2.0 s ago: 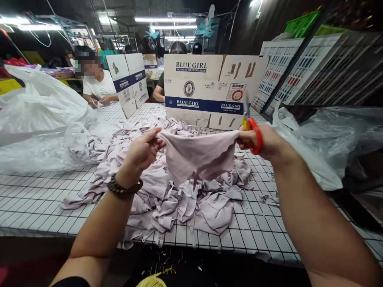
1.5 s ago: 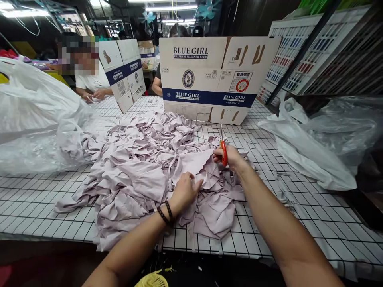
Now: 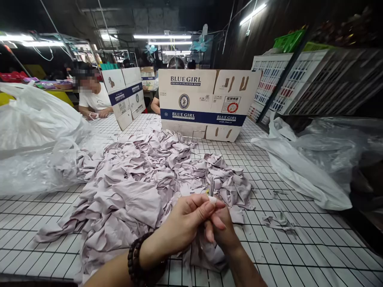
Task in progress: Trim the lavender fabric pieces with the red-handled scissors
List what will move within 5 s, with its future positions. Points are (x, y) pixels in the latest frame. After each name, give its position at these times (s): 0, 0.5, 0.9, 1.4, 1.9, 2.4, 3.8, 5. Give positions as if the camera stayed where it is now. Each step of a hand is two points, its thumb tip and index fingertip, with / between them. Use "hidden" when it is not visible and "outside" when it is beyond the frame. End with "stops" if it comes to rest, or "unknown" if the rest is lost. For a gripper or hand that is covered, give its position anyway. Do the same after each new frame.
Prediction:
red and yellow handled scissors: (211, 192) (203, 190) (197, 188) (204, 193) (200, 203) (208, 215) (208, 223) (199, 182)
lavender fabric piece: (202, 235) (190, 243) (180, 221) (177, 226) (177, 229) (176, 226) (171, 237) (148, 121)
left hand: (216, 202)/(223, 210) (181, 211)/(180, 220) (173, 205)/(172, 209) (182, 205)/(195, 210) (179, 203)/(187, 212) (186, 203)/(187, 218) (185, 209)/(187, 224) (166, 147)/(162, 144)

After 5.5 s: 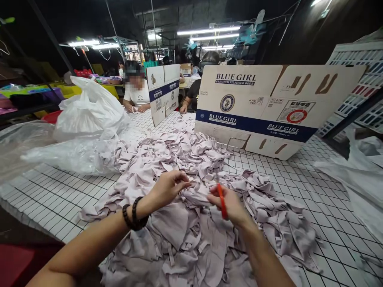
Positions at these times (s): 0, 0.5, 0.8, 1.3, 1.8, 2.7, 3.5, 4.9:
red and yellow handled scissors: (221, 199) (237, 245) (231, 246) (235, 272) (205, 234) (220, 250) (220, 256) (241, 236)
lavender fabric piece: (194, 194) (177, 206) (185, 210) (185, 219) (180, 216) (185, 207) (183, 207) (196, 211)
left hand: (190, 184)/(188, 186) outside outside (213, 262)/(218, 260) (188, 250)/(194, 263) (194, 229)/(195, 245) (199, 231)/(199, 250) (175, 207)/(174, 197)
right hand: (205, 191)/(210, 193) (220, 237)/(223, 245) (211, 256)/(215, 244) (216, 270)/(222, 267) (187, 238)/(187, 229) (211, 248)/(223, 252) (212, 253)/(229, 265) (218, 233)/(225, 232)

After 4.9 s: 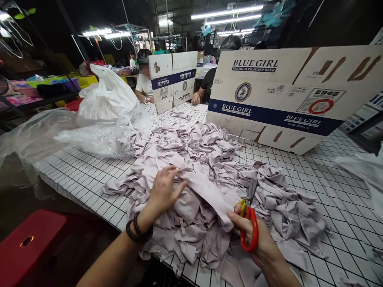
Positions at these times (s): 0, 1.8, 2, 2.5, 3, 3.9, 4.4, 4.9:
red and yellow handled scissors: (249, 215) hidden (252, 225) (248, 226) (248, 228) (254, 227) (318, 220) (264, 199)
lavender fabric piece: (206, 191) (233, 212) (232, 222) (227, 227) (225, 229) (232, 217) (212, 206) hidden
left hand: (187, 187)/(187, 179) (230, 199)/(226, 206) (232, 203)/(227, 213) (228, 206)/(224, 218) (224, 206)/(221, 220) (224, 201)/(223, 211) (219, 205)/(221, 202) unknown

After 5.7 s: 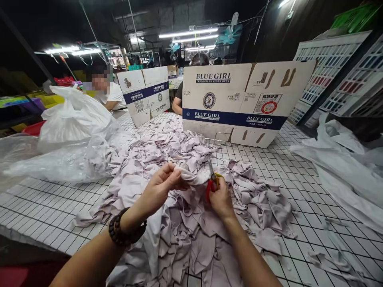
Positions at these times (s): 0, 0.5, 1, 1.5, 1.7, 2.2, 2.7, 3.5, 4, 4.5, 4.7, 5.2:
red and yellow handled scissors: (212, 181) (239, 224) (240, 217) (242, 233) (250, 247) (227, 263) (235, 249) (236, 253) (201, 218) (206, 227) (214, 234) (222, 247)
lavender fabric piece: (190, 179) (179, 222) (173, 215) (184, 226) (186, 228) (194, 231) (197, 227) (193, 215) (188, 207) (185, 206) (186, 213) (190, 209)
left hand: (182, 172)/(178, 175) (145, 228)/(138, 240) (135, 193)/(128, 195) (218, 248)/(219, 247) (225, 250)/(226, 259) (186, 230)/(184, 243) (214, 194)/(198, 200) (198, 250)/(200, 251) unknown
right hand: (205, 186)/(210, 183) (219, 227)/(226, 223) (224, 221)/(228, 217) (225, 240)/(231, 237) (231, 255)/(237, 250) (218, 270)/(224, 270) (214, 241)/(212, 240) (212, 245)/(210, 236) (195, 225)/(200, 222) (193, 231)/(196, 226) (196, 228)/(199, 229) (214, 256)/(225, 252)

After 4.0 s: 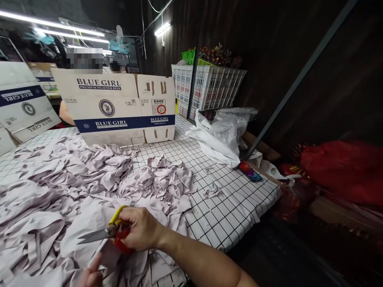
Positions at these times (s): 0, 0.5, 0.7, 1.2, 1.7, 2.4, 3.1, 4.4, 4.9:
red and yellow handled scissors: (114, 230) (128, 233) (137, 233) (144, 238) (141, 242) (142, 244) (142, 229) (138, 185) (141, 210)
lavender fabric piece: (93, 231) (94, 232) (98, 239) (103, 230) (103, 233) (101, 235) (104, 233) (136, 214) (119, 219)
right hand: (109, 243)/(113, 235) (114, 250)/(118, 242) (117, 244)/(123, 241) (140, 251)/(147, 239) (131, 255)/(145, 241) (135, 252)/(150, 244) (132, 224)/(138, 241) (121, 207)/(124, 196) (121, 223)/(137, 215)

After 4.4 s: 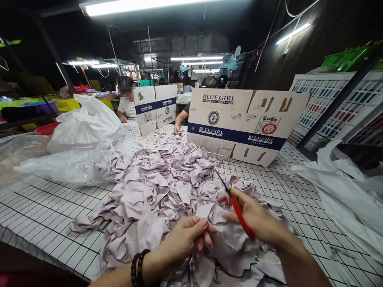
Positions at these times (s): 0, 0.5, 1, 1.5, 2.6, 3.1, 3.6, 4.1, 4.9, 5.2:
red and yellow handled scissors: (235, 205) (228, 232) (235, 266) (231, 266) (230, 269) (219, 254) (255, 235) (235, 229) (226, 206) (256, 223)
lavender fabric piece: (227, 235) (208, 223) (219, 228) (218, 228) (219, 232) (217, 230) (170, 246) (173, 120) (170, 139) hidden
left hand: (213, 218)/(218, 234) (203, 229)/(208, 246) (208, 234)/(208, 255) (208, 241)/(209, 260) (210, 239)/(211, 259) (203, 229)/(206, 245) (172, 245)/(171, 255) (188, 139)/(186, 137) (197, 189)/(188, 199) (216, 205)/(203, 204)
right hand: (214, 215)/(217, 205) (209, 229)/(219, 231) (222, 271)/(239, 272) (220, 265)/(233, 269) (221, 266)/(239, 282) (212, 261)/(217, 255) (232, 235)/(232, 243) (218, 233)/(224, 242) (209, 204)/(211, 207) (233, 222)/(232, 226)

